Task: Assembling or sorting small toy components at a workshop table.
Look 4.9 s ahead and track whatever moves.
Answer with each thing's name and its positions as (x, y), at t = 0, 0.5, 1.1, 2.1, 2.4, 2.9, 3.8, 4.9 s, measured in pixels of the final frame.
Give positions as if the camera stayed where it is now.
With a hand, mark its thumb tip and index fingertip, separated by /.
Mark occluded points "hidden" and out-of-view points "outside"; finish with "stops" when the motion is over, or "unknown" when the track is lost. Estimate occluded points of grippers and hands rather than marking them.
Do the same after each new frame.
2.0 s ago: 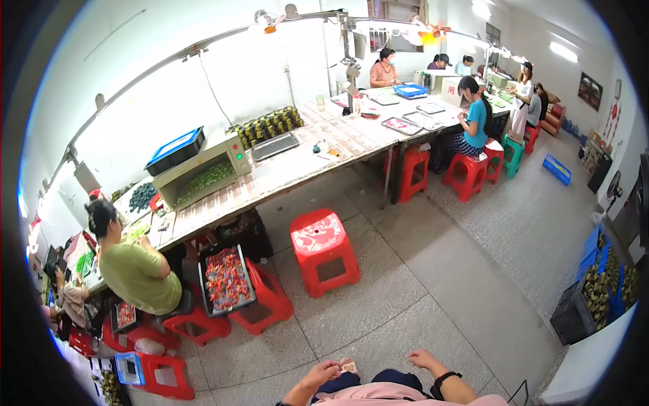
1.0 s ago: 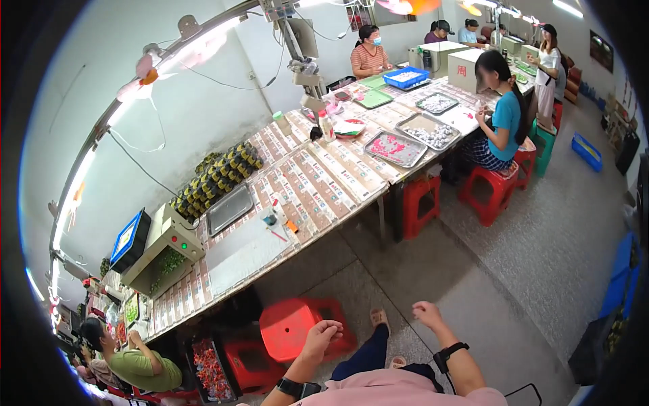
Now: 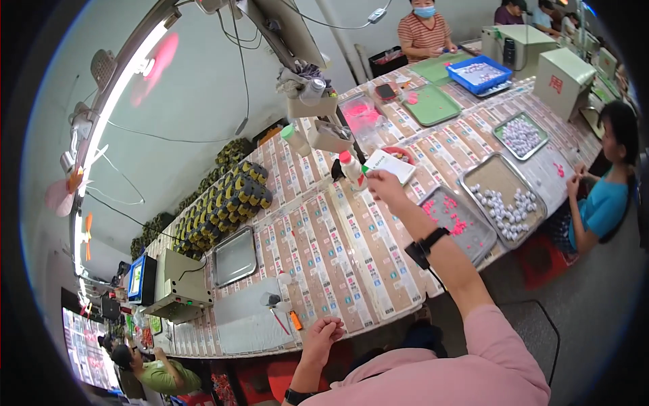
silver blister pack: hidden hidden hidden (328, 193) (343, 191) (352, 214) (350, 280) (361, 335)
left hand: (334, 323)/(339, 322) (323, 318)/(326, 315) (321, 302)/(325, 299) (324, 196)/(333, 191) (332, 195)/(351, 189) (338, 211)/(351, 208) (347, 283)/(355, 275) (359, 327)/(367, 335)
right hand: (368, 180)/(366, 177) (346, 137)/(349, 133) (347, 134)/(347, 133) (340, 200)/(338, 180) (357, 191)/(352, 176) (359, 222)/(358, 204) (358, 289)/(355, 269) (367, 340)/(375, 323)

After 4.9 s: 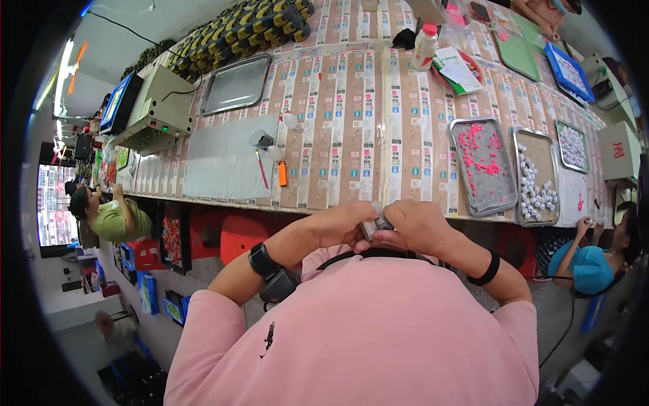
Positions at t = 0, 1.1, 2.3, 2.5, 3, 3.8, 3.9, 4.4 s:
silver blister pack: (373, 225) (369, 229) (377, 222) (361, 226) (360, 244) (455, 362) (461, 369) (509, 371)
crumpled foil piece: hidden (402, 225) (413, 225) (393, 239) (390, 270) (472, 358) (477, 364) (499, 386)
left hand: (375, 213)/(380, 227) (373, 233)/(388, 222) (378, 224)/(391, 218) (363, 223)/(377, 221) (362, 246)/(370, 248) (448, 363)/(449, 363) (456, 369)/(455, 369) (504, 372)/(502, 372)
right hand: (379, 234)/(394, 217) (416, 218)/(398, 231) (420, 230)/(413, 220) (390, 245)/(393, 230) (381, 272)/(387, 264) (444, 373)/(453, 370) (451, 379)/(458, 377) (503, 380)/(504, 380)

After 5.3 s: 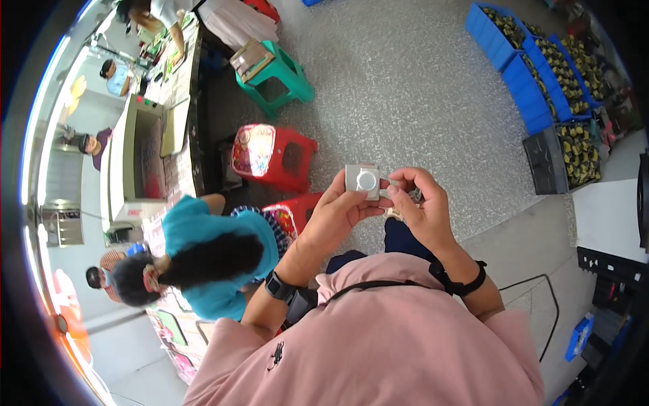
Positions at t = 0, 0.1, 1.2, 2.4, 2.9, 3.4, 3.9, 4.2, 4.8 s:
silver blister pack: (363, 182) (376, 127) outside (240, 13) (204, 47) (188, 61) (184, 71) stops
crumpled foil piece: (411, 197) (413, 146) outside (262, 17) hidden hidden hidden hidden hidden
left hand: (362, 193)/(370, 171) (372, 150)/(378, 131) outside (255, 25)/(256, 26) (224, 72)/(229, 76) (223, 84)/(226, 87) (225, 87)/(229, 91) (224, 88)/(227, 91) (255, 114)/(258, 115)
right hand: (394, 192)/(396, 181) (393, 145)/(395, 131) outside (263, 23)/(251, 24) (216, 50)/(214, 47) (195, 65)/(194, 59) (191, 75)/(192, 68) (197, 69)/(197, 70) (261, 61)/(262, 64)

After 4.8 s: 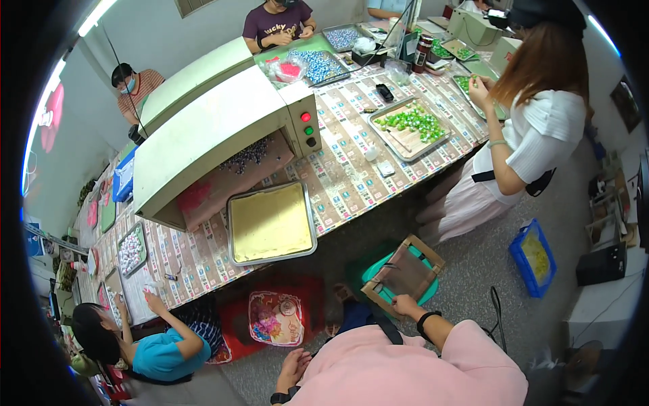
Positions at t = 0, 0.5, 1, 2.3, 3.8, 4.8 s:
left hand: (300, 353)/(302, 349) (302, 363)/(304, 360) (301, 367)/(303, 366) (357, 388)/(357, 385) (333, 358)/(334, 356) (345, 371)/(342, 368)
right hand: (394, 306)/(392, 304) (381, 304)/(381, 301) (398, 318)/(398, 315) (316, 265)/(316, 264) (313, 232)/(309, 228) (305, 291)/(292, 291)

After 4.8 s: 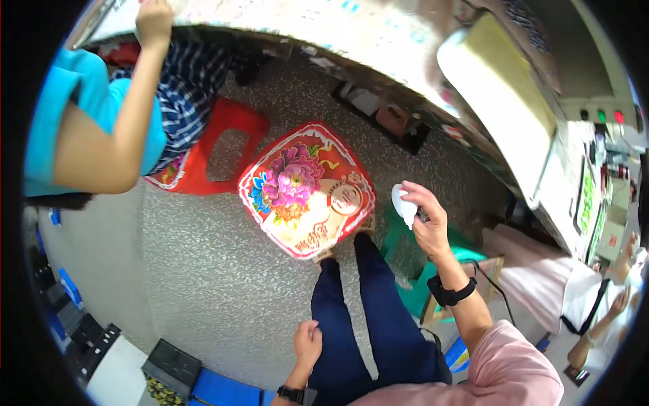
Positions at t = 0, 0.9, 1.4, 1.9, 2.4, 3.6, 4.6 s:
small white glue bottle: (405, 205) (510, 364) (559, 307) (563, 189) (556, 148) (548, 157) hidden
left hand: (316, 331)/(315, 326) (502, 379)/(505, 349) (533, 338)/(529, 310) (493, 286)/(488, 271) (468, 294)/(463, 280) (384, 318)/(379, 296) (405, 323)/(402, 306)
right hand: (414, 214)/(406, 198) (495, 389)/(516, 349) (558, 317)/(562, 292) (560, 187)/(563, 184) (553, 143)/(558, 144) (551, 151)/(546, 151) (536, 169)/(535, 164)

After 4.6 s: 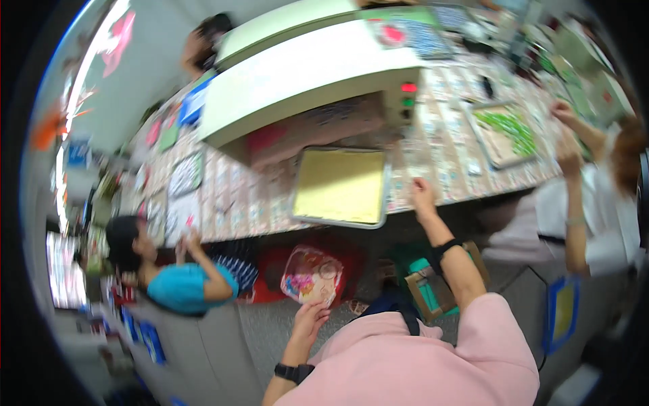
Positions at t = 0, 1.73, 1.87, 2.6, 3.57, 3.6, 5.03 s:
left hand: (320, 306)/(321, 301) (336, 335)/(338, 332) (338, 338)/(340, 333) unknown
right hand: (413, 184)/(413, 181) (388, 281)/(386, 278) (386, 285)/(385, 283) (386, 303)/(386, 299) (399, 319)/(399, 315) stops

